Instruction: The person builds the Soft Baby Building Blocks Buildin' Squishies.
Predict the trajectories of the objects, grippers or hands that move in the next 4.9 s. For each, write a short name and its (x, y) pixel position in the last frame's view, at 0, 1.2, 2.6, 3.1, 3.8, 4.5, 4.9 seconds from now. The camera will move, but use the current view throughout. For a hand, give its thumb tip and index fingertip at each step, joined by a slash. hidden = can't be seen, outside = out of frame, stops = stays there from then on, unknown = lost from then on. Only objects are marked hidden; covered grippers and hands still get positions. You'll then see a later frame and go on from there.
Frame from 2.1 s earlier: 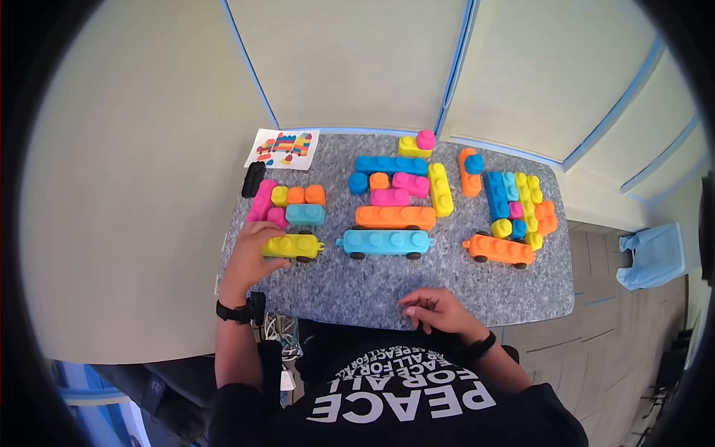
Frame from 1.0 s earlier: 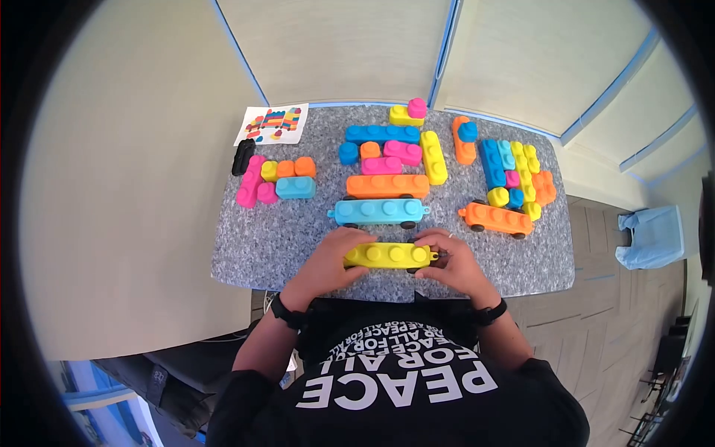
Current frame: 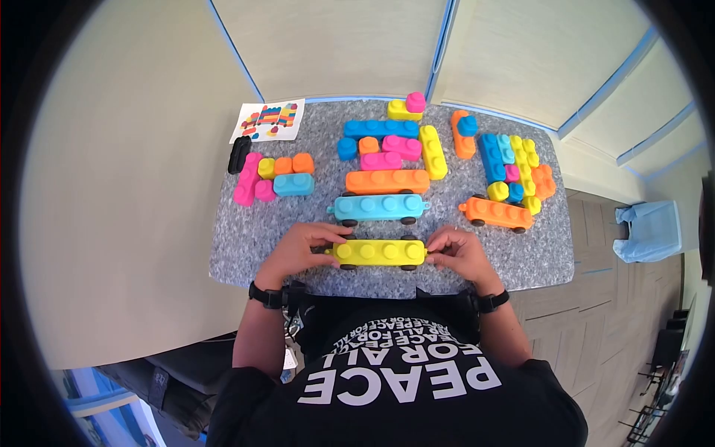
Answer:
pink one-stud block: (265, 191) (343, 251) (341, 251) (341, 251) (344, 252) (350, 252) (351, 252)
pink three-stud block: (248, 179) (248, 179) (238, 164) (394, 243) (393, 249) (397, 251) (398, 250)
left hand: (338, 266)/(346, 242) (346, 265)/(351, 238) (230, 180)/(218, 170) (359, 258)/(367, 228) (348, 268)/(352, 236) (354, 268)/(360, 238) (356, 268)/(361, 238)
right hand: (428, 260)/(431, 253) (428, 259)/(429, 249) (434, 249)/(432, 242) (415, 268)/(412, 224) (404, 264)/(399, 241) (407, 263)/(405, 246) (402, 269)/(405, 245)

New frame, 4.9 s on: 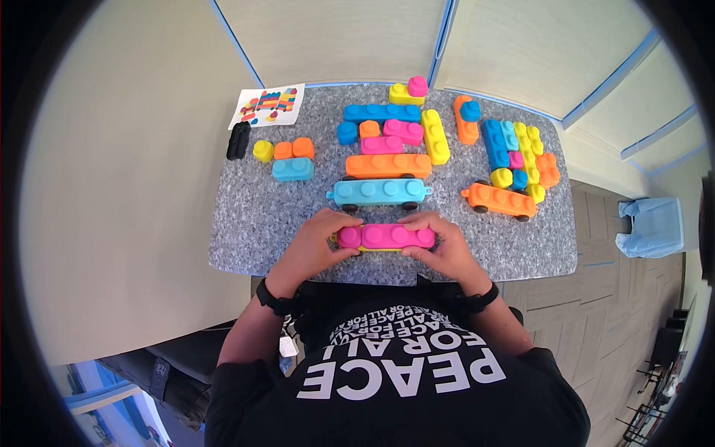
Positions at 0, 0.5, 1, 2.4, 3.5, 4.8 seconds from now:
yellow one-stud block: (263, 150) (263, 150) (263, 150) (374, 232) stops
light blue two-stud block: (293, 169) (293, 169) (293, 169) (293, 169) (296, 169) (417, 232)
left hand: (356, 254)/(360, 223) (357, 254)/(362, 222) (284, 178)/(283, 145) (383, 251)/(385, 216) (287, 178)/(288, 154) (376, 254)/(381, 220)
right hand: (403, 256)/(406, 230) (404, 255)/(407, 231) (434, 234)/(436, 205) (418, 242)/(415, 224) (433, 231)/(431, 210) (411, 253)/(410, 221)

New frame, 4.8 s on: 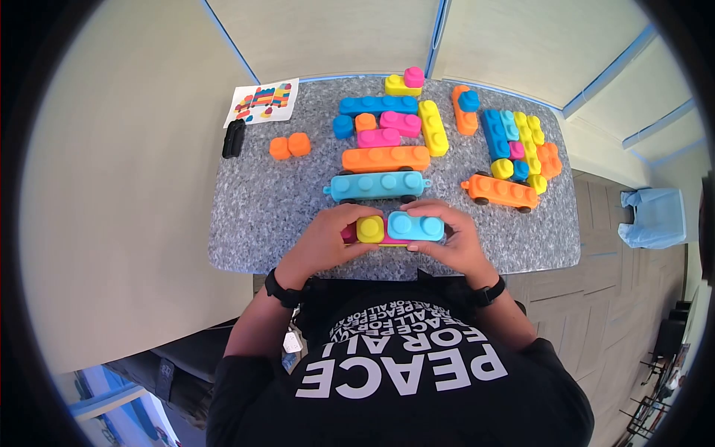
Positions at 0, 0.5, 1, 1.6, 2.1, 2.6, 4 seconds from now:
pair of orange one-stud blocks: (289, 146) (289, 146) (289, 146) (289, 146) (289, 146) (308, 140) (420, 228)
left hand: (374, 249)/(379, 215) (373, 249)/(381, 217) (377, 250)/(384, 217) (389, 250)/(388, 218) (303, 161)/(296, 126) (311, 158)/(309, 128) (410, 253)/(415, 212)
right hand: (410, 248)/(408, 215) (405, 251)/(405, 223) (405, 244)/(407, 220) (402, 252)/(405, 216) (456, 226)/(453, 183) (442, 223)/(451, 182) (429, 244)/(431, 213)

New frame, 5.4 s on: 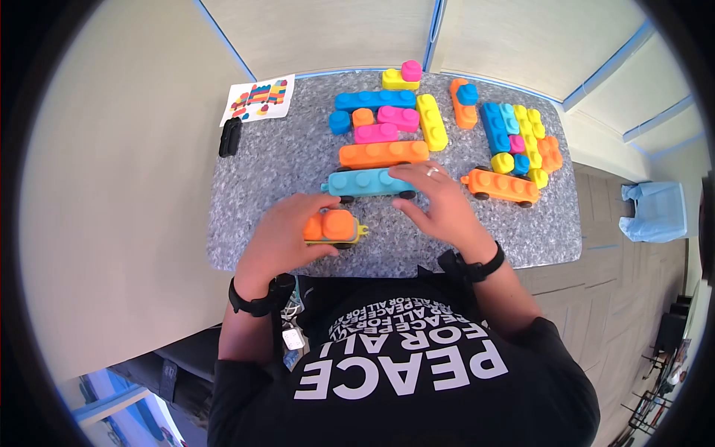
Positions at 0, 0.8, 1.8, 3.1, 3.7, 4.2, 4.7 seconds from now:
yellow wheeled wagon base: (335, 241) (338, 220) (323, 213) (282, 219) stops
pair of orange one-stud blocks: (327, 227) (317, 203) (299, 197) (288, 194) stops
light blue wheeled wagon base: (373, 182) (405, 207) (379, 202) (361, 208) stops
orange four-stud block: (384, 153) (384, 153) (384, 153) (379, 195) (378, 198) (375, 198) (372, 197)
left hand: (333, 252)/(333, 206) (322, 220)/(319, 193) (309, 214)/(300, 186) (317, 212)/(303, 190) (317, 212)/(303, 189) (315, 212)/(302, 189) (330, 214)/(321, 164)
right hand: (396, 205)/(393, 174) (424, 223)/(415, 201) (400, 216)/(391, 193) (408, 212)/(393, 186) (398, 220)/(390, 186) (393, 212)/(383, 182) (391, 214)/(380, 183)

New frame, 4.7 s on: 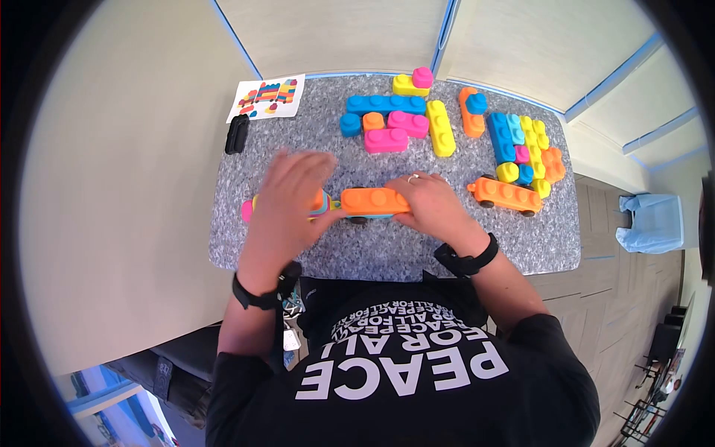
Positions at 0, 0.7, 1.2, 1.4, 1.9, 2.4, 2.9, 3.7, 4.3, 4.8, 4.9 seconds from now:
dark blue one-stud block: (350, 125) (350, 125) (347, 125) (346, 130) (359, 189) (360, 192) stops
yellow three-stud block: (440, 129) (440, 129) (440, 129) (440, 129) (440, 129) (440, 129) (440, 129) (440, 129) (442, 127) (422, 182) (417, 189)
left hand: (342, 216)/(337, 165) (375, 214)/(364, 171) (374, 216)/(352, 167) (374, 216)/(349, 168) (380, 218)/(341, 167) (380, 218)/(349, 170) (380, 218)/(355, 174) (376, 216)/(356, 176) (371, 211)/(355, 172) stops
right hand: (399, 219)/(390, 187) (400, 204)/(394, 170) (356, 125)/(340, 115) (352, 122)/(340, 120) (368, 196)/(352, 176) (369, 201)/(359, 181) (367, 210)/(358, 189) (369, 204)/(362, 180) (439, 139)/(451, 119) (452, 200)/(433, 171) (444, 207)/(425, 179)

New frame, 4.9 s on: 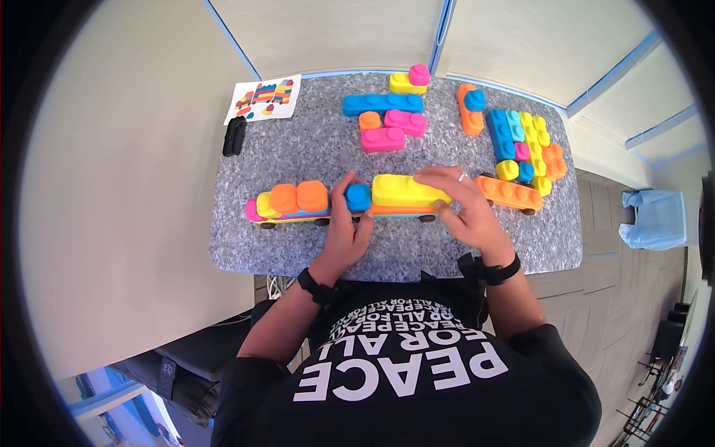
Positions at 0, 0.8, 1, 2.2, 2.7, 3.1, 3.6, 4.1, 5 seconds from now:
yellow three-stud block: (411, 191) (405, 197) (406, 198) (394, 201) stops
pink two-stud block: (406, 122) (406, 122) (406, 122) (407, 122) (371, 172) (367, 187) (368, 191) stops
pink two-stud block: (383, 140) (383, 140) (383, 140) (383, 140) (383, 140) (383, 140) (383, 140) (383, 140) (406, 148)
right hand: (441, 208)/(420, 180) (415, 219)/(408, 192) (415, 220)/(410, 191) (413, 135)/(412, 116) (387, 182)/(375, 159) (380, 198)/(367, 179) (385, 210)/(369, 189) (382, 214)/(368, 182) (411, 159)/(408, 142)

